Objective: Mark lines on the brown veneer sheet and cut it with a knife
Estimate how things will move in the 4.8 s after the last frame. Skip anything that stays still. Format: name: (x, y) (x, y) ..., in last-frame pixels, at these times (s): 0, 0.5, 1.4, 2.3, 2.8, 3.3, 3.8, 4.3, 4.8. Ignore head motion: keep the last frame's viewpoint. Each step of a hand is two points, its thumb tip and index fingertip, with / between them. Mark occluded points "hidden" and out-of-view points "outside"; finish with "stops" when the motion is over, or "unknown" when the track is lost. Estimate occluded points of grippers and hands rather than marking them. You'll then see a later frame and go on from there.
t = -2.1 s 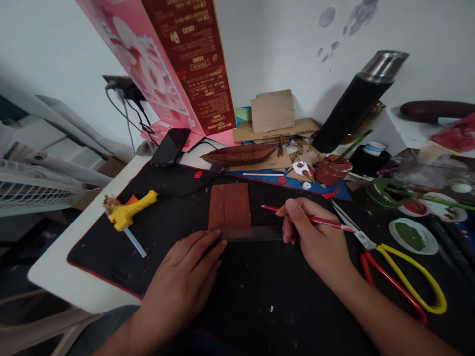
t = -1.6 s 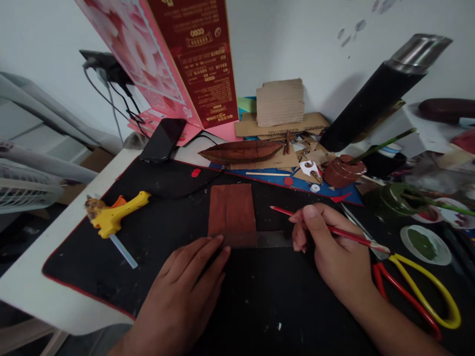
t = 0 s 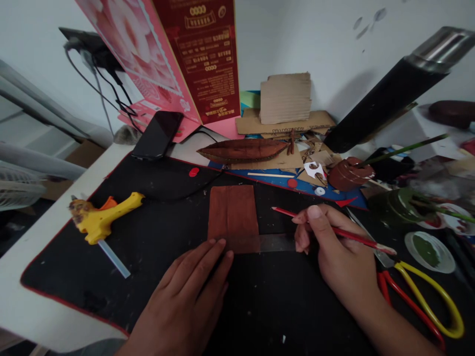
red pencil: (332, 229) (331, 231) (330, 220) (331, 230) (332, 231) (316, 233) (278, 218) (260, 221) (261, 222)
clear plastic ruler: (261, 243) (260, 242) (261, 240) (261, 241) (261, 242) (261, 242) (257, 244) (251, 245) (250, 245)
right hand: (306, 202)/(293, 225) (305, 203)/(293, 227) (305, 194)/(293, 218) (305, 205)/(293, 227) (306, 205)/(292, 229) (292, 216)/(279, 226) (252, 198)/(253, 232) (239, 204)/(238, 234) (238, 206)/(236, 235)

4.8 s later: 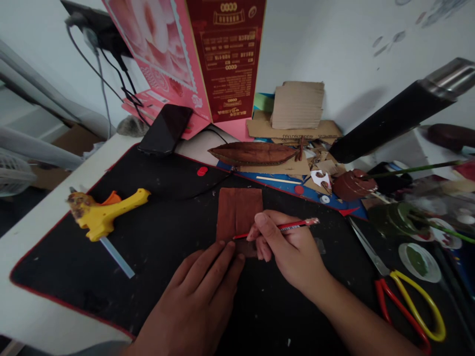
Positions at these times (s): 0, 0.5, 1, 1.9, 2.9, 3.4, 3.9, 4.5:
red pencil: (276, 228) (282, 234) (295, 234) (307, 225) (301, 234) (283, 242) stops
clear plastic ruler: (258, 249) (261, 249) (267, 249) (270, 249) (267, 260) (260, 260) stops
left hand: (231, 287)/(244, 262) (230, 285)/(243, 262) (230, 284)/(243, 260) (230, 289)/(244, 265) (228, 293)/(241, 277) stops
right hand: (255, 212)/(249, 240) (259, 217)/(255, 245) (271, 217)/(266, 244) (287, 202)/(280, 231) (280, 214)/(271, 240) (260, 226)/(253, 251) stops

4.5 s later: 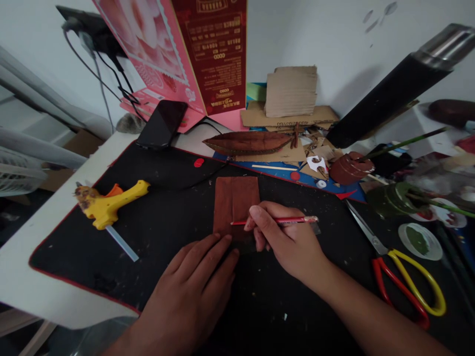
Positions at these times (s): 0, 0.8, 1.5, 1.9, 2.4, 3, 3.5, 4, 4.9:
red pencil: (274, 222) (281, 218) (274, 223) (274, 222) (282, 218) (281, 218) (279, 220) (284, 218) (312, 205)
right hand: (249, 206)/(245, 232) (258, 202)/(253, 229) (249, 210)/(245, 234) (250, 208)/(245, 233) (259, 200)/(252, 227) (259, 200)/(254, 228) (256, 202)/(251, 229) (262, 199)/(257, 227) (290, 180)/(277, 209)

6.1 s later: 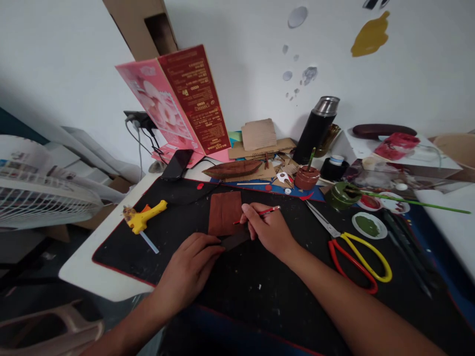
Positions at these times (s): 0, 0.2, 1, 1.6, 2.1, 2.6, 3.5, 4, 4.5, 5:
red pencil: (257, 216) (256, 216) (272, 203) (271, 209) (277, 206) (282, 203) (289, 195) (285, 198) (278, 202) (270, 207)
clear plastic ruler: (237, 239) (236, 239) (239, 241) (244, 248) (248, 250) (248, 250) (248, 250) (248, 250) (252, 246) (223, 238)
brown veneer sheet: (226, 213) (226, 213) (226, 213) (226, 213) (226, 213) (223, 214) (233, 212) (244, 216) stops
left hand: (216, 252)/(225, 251) (216, 251)/(225, 251) (215, 248)/(224, 241) (216, 254)/(227, 239) (209, 220)/(218, 210) (223, 203)/(229, 192) (222, 197)/(212, 199) (213, 228)/(213, 226) (247, 274)/(251, 254) (213, 224)/(215, 232)
right hand: (242, 203)/(242, 224) (241, 204)/(241, 225) (259, 188)/(255, 208) (256, 196)/(254, 214) (261, 194)/(258, 211) (269, 190)/(263, 206) (278, 182)/(268, 198) (274, 184)/(266, 201) (265, 191)/(260, 208) (256, 196)/(251, 212)

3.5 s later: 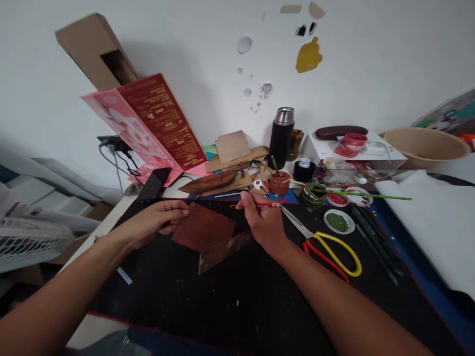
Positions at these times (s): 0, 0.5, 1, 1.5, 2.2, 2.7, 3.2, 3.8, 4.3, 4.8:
red pencil: (255, 205) (252, 208) (247, 212) (239, 219) (234, 212) (226, 211) (238, 206) (235, 212) stops
clear plastic ruler: (226, 249) (226, 249) (224, 261) (194, 257) (176, 302) (184, 283) (198, 293) (223, 296) (225, 292) (236, 291)
brown veneer sheet: (203, 228) (214, 232) (214, 232) (214, 232) (213, 232) (213, 225) stops
left hand: (194, 215)/(186, 217) (189, 248)/(189, 246) (213, 294)/(225, 269) (179, 245)/(186, 253) (179, 239)/(190, 240) (176, 224)/(183, 236) (204, 252)/(205, 254) (221, 253)/(214, 245) (209, 264)/(219, 263) (216, 274)/(236, 270)
right hand: (243, 193)/(237, 210) (239, 196)/(236, 213) (232, 203)/(231, 220) (223, 209)/(223, 226) (225, 198)/(222, 215) (217, 196)/(217, 214) (227, 193)/(227, 210) (222, 200)/(222, 216) stops

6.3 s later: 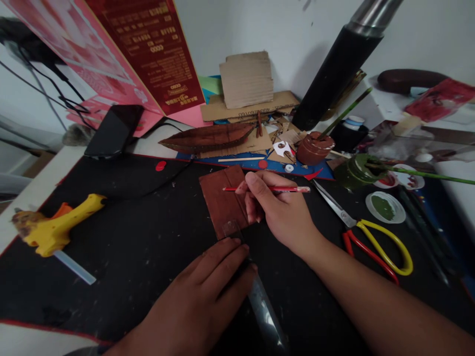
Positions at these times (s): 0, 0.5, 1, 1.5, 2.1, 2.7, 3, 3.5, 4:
red pencil: (266, 189) (278, 190) (285, 188) (270, 194) (280, 190) (276, 194) (273, 197) stops
clear plastic ruler: (251, 280) (256, 290) (243, 307) (244, 283) (225, 247) (223, 234) (222, 232) (226, 234) (229, 234)
left hand: (224, 291)/(254, 269) (229, 281)/(256, 270) (220, 278)/(243, 269) (217, 280)/(215, 292) (201, 238)/(211, 239) (196, 263)/(209, 246) (200, 272)/(213, 247) (206, 276)/(217, 246) (208, 276)/(221, 245)
right hand: (246, 170)/(240, 195) (260, 168)/(251, 194) (265, 172)/(259, 188) (252, 186)/(248, 196) (258, 179)/(251, 192) (256, 181)/(249, 196) (251, 184)/(245, 199) stops

